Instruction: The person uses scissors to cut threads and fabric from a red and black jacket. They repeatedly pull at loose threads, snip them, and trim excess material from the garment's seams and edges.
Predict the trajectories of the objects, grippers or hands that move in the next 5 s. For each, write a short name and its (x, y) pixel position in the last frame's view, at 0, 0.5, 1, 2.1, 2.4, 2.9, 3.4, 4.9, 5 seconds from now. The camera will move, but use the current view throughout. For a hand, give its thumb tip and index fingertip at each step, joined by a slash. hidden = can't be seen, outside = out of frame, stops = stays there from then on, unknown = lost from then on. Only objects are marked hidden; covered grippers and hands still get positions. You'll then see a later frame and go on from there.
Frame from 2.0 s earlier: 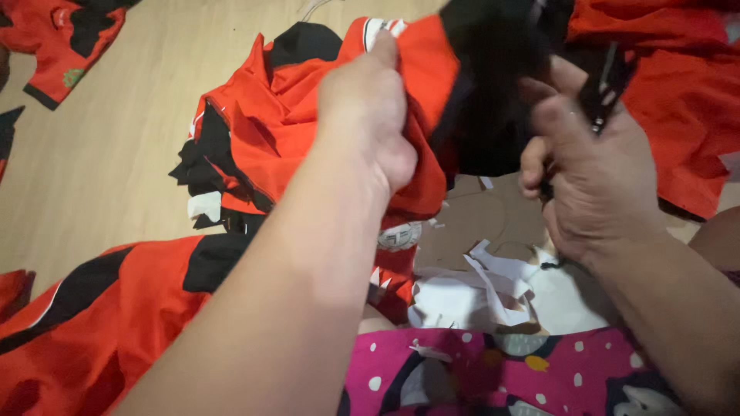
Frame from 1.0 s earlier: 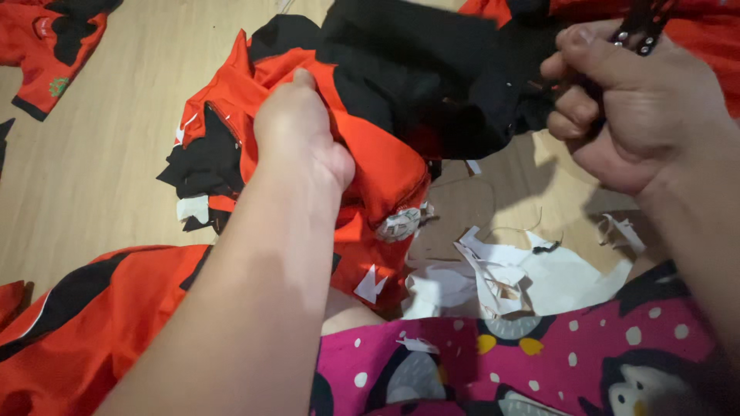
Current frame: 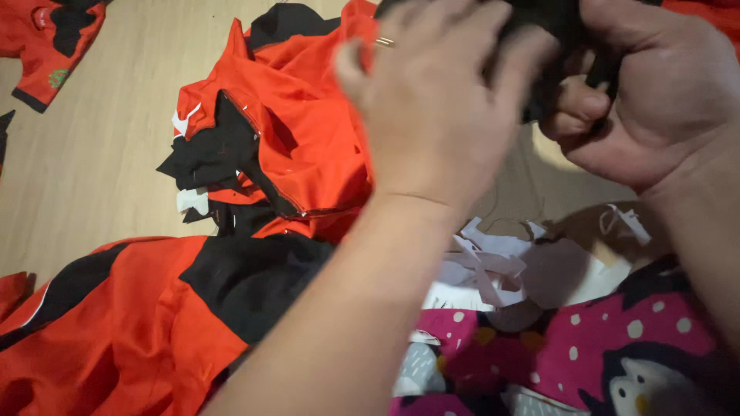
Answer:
red and black jacket: (335, 127) (360, 123) (361, 120) (346, 114) (337, 136) (358, 127) (371, 154) (304, 151) (298, 155)
black thread snips: (601, 67) (597, 101) (616, 46) (578, 67) (476, 131) (606, 54) (484, 104) (441, 162) (410, 144)
left hand: (541, 40)/(510, 12) (495, 36)/(493, 51) (510, 143)/(498, 126) (447, 116)/(426, 128) (433, 154)/(448, 132) (380, 120)/(391, 119) (366, 126)/(379, 135) (167, 160)/(196, 157) (195, 153)/(217, 142)
right hand: (581, 8)/(596, 53) (572, 23)/(566, 50) (561, 57)/(592, 54) (512, 67)/(527, 87) (432, 151)/(429, 120) (571, 46)/(562, 72) (437, 142)/(438, 100) (422, 181)/(412, 167) (376, 183)/(376, 137)

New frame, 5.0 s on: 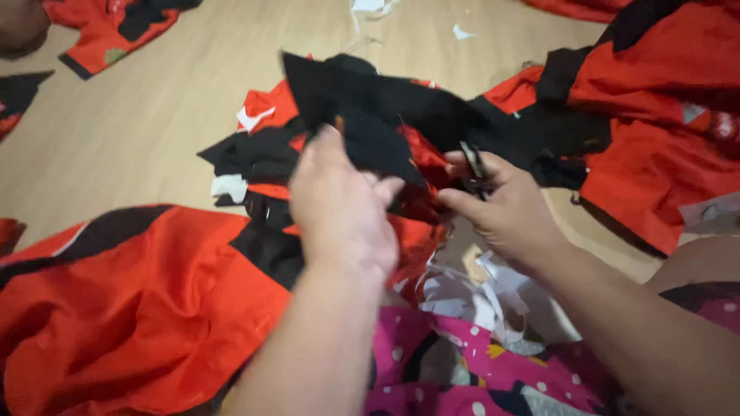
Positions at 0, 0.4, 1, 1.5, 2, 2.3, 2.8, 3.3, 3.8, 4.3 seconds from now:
red and black jacket: (393, 156) (399, 139) (399, 163) (397, 181) (389, 184) (384, 177) (396, 189) (410, 188) (426, 177) (450, 198)
black thread snips: (474, 171) (456, 169) (523, 122) (521, 160) (483, 196) (451, 134) (545, 103) (476, 182) (480, 184) (555, 170)
left hand: (327, 131)/(347, 127) (341, 120)/(352, 133) (283, 112)/(298, 101) (277, 133)/(292, 119) (259, 117)/(287, 101) (313, 124)/(338, 118) (307, 134)/(327, 130) (384, 156)/(387, 190) (416, 152)/(383, 178) (304, 123)/(334, 138)
right hand: (440, 195)/(445, 162) (437, 187)/(432, 188) (536, 144)/(536, 137) (528, 182)/(509, 150) (487, 204)/(484, 191) (420, 139)/(427, 123) (497, 117)/(500, 121) (456, 190)/(461, 197) (430, 229)/(448, 140) (525, 146)/(543, 148)

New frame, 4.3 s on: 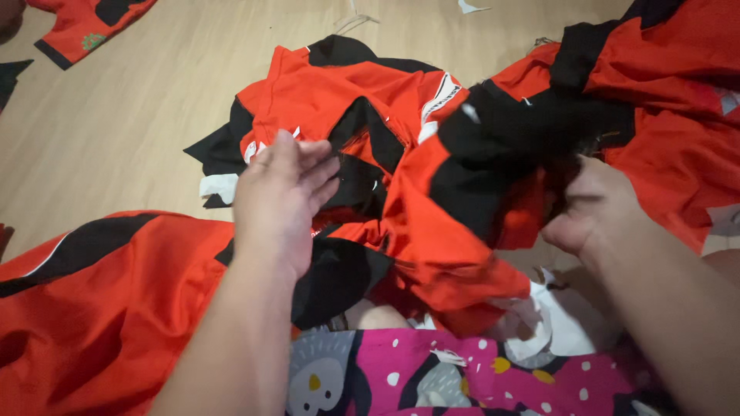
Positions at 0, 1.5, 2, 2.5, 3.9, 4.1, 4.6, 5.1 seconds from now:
red and black jacket: (451, 202) (394, 142) (356, 168) (373, 187) (370, 182) (358, 182) (338, 188) (360, 176)
black thread snips: (569, 173) (584, 61) (472, 175) (465, 205) (507, 200) (495, 161) (450, 124) (516, 196)
left hand: (281, 133)/(317, 147) (168, 76)/(191, 72) (379, 125)/(424, 176) (293, 93)/(318, 112) (235, 168)/(279, 155) (270, 200)/(270, 207) (277, 162)/(279, 159) (412, 137)/(418, 155)
right hand: (535, 145)/(555, 148) (591, 98)/(571, 63) (459, 204)/(452, 181) (433, 228)/(441, 221) (520, 210)/(516, 198) (482, 175)/(480, 153) (441, 127)/(445, 130) (503, 204)/(507, 217)

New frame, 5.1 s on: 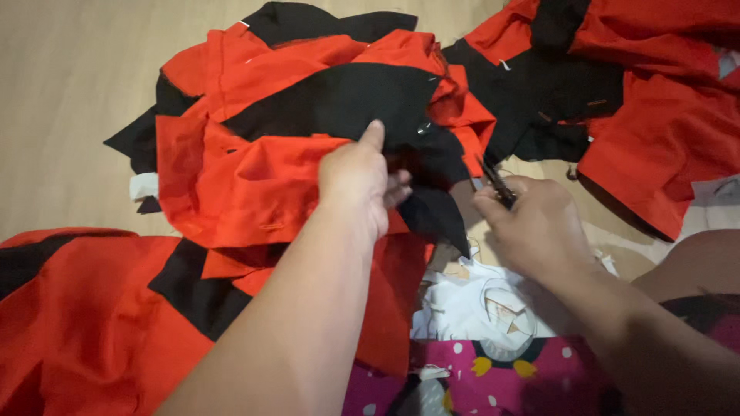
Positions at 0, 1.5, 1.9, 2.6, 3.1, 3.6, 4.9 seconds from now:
red and black jacket: (318, 173) (337, 182) (312, 190) (326, 192) (327, 197) (318, 191) (361, 170)
black thread snips: (497, 185) (535, 130) (440, 103) (364, 206) (373, 229) (488, 162) (468, 142)
left hand: (375, 123)/(383, 143) (225, 107)/(240, 93) (229, 106)/(244, 101) (330, 147)/(312, 167) (310, 179)/(328, 179) (192, 156)/(245, 143) (301, 62)/(318, 85)
right hand: (482, 195)/(487, 208) (475, 142)/(480, 139) (383, 115)/(384, 129) (379, 220)/(338, 195) (380, 237)/(352, 220) (436, 188)/(460, 197) (442, 211)/(480, 191)

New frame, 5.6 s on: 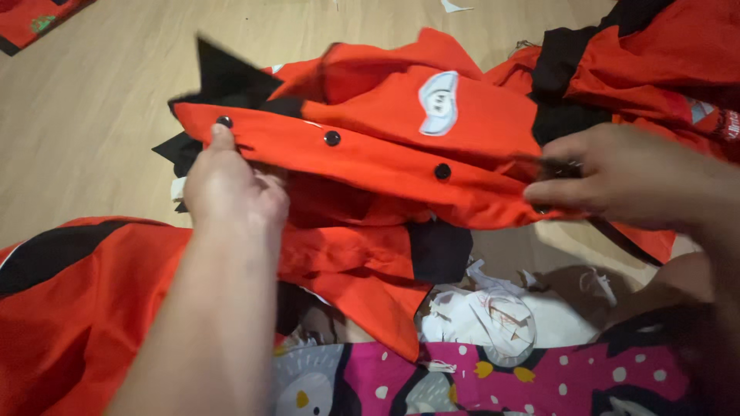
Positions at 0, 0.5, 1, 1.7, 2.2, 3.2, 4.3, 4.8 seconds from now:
red and black jacket: (376, 173) (362, 182) (382, 179) (376, 184) (371, 189) (361, 191) (371, 196) (388, 180)
black thread snips: (553, 168) (679, 98) (679, 139) outside (677, 160) (501, 169) (556, 188) outside
left hand: (219, 127)/(223, 122) (217, 178)/(201, 172) (504, 221)/(511, 107) (525, 194)/(551, 135) (438, 111)/(454, 124) (439, 96)/(473, 102) (476, 211)/(477, 192) (545, 204)/(544, 163)
right hand: (527, 197)/(564, 211) (632, 101)/(628, 120) (620, 156)/(610, 182) (673, 109)/(665, 146) (653, 139)/(638, 156) (506, 141)/(477, 171) (511, 209)/(533, 219) outside

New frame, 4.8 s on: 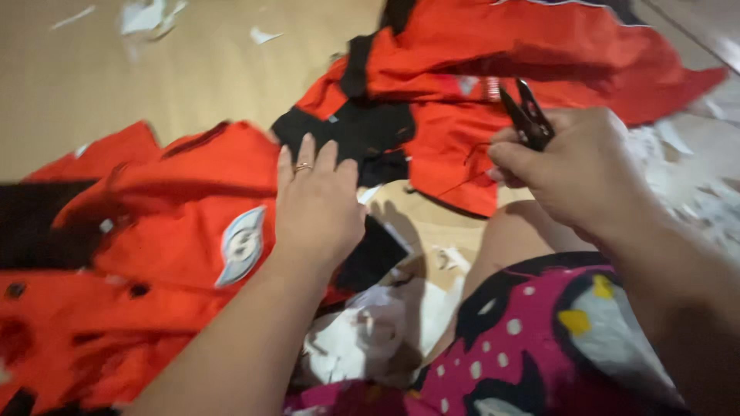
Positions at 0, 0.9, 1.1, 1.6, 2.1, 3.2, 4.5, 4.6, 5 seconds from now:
red and black jacket: (191, 248) (211, 223) (190, 258) (188, 280) (128, 325) (110, 356) (136, 333) (127, 338) (140, 336)
black thread snips: (527, 118) (578, 142) (482, 161) (289, 191) (248, 243) (291, 289) (312, 226) (307, 235) (283, 186)
left hand: (364, 207)/(348, 170) (399, 189)/(365, 160) (262, 238)/(224, 192) (171, 274)/(114, 270) (124, 289)/(113, 297) outside (251, 231)/(235, 279) (212, 217)/(219, 257) (290, 266)/(284, 285)
right hand: (497, 147)/(496, 149) (560, 171)/(570, 126) (472, 188)/(479, 152) (272, 238)/(268, 175) (230, 259)/(252, 280) (274, 307)/(282, 310) (281, 247)/(285, 239) (286, 257)/(300, 270) (260, 220)/(259, 218)

